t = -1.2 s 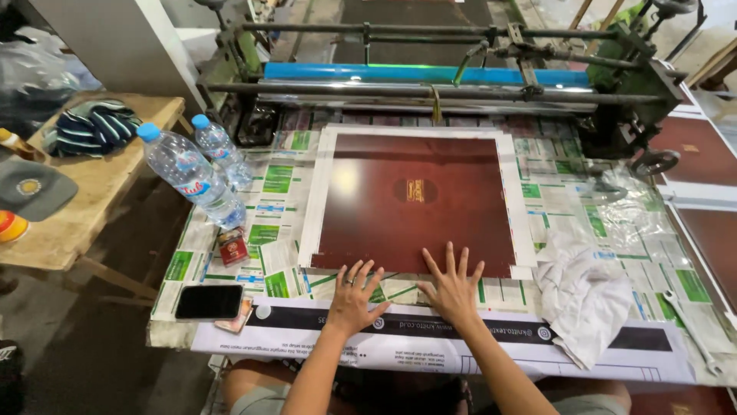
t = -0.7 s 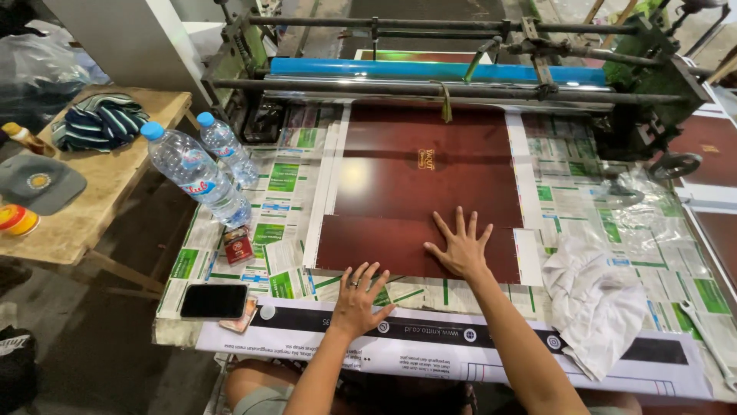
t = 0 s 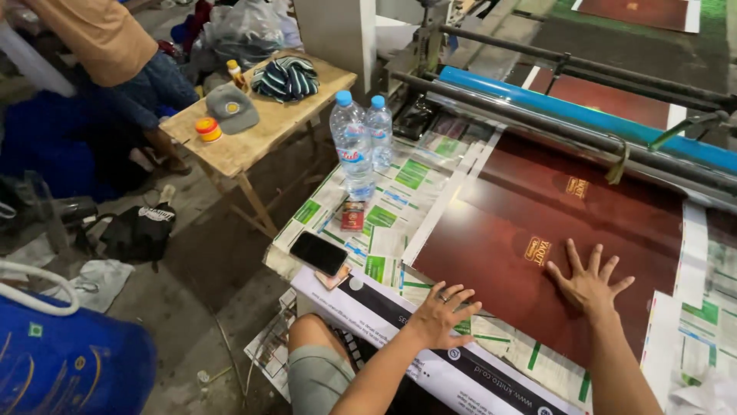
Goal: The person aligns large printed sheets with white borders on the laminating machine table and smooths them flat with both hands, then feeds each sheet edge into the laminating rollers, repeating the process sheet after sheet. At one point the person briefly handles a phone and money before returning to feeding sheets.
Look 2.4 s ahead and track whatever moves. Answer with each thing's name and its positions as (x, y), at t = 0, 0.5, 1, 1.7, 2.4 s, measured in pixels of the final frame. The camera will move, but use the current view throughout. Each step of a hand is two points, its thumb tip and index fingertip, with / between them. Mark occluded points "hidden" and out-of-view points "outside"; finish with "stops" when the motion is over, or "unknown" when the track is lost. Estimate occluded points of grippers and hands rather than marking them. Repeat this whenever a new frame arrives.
dark red printed sheet with white border and gold logo: (538, 251) (538, 251) (573, 247) (576, 221) (577, 187)
right hand: (545, 267)/(571, 240) (523, 341)/(533, 307) (561, 326)/(564, 307) (524, 305)/(554, 278) (548, 263)/(575, 240)

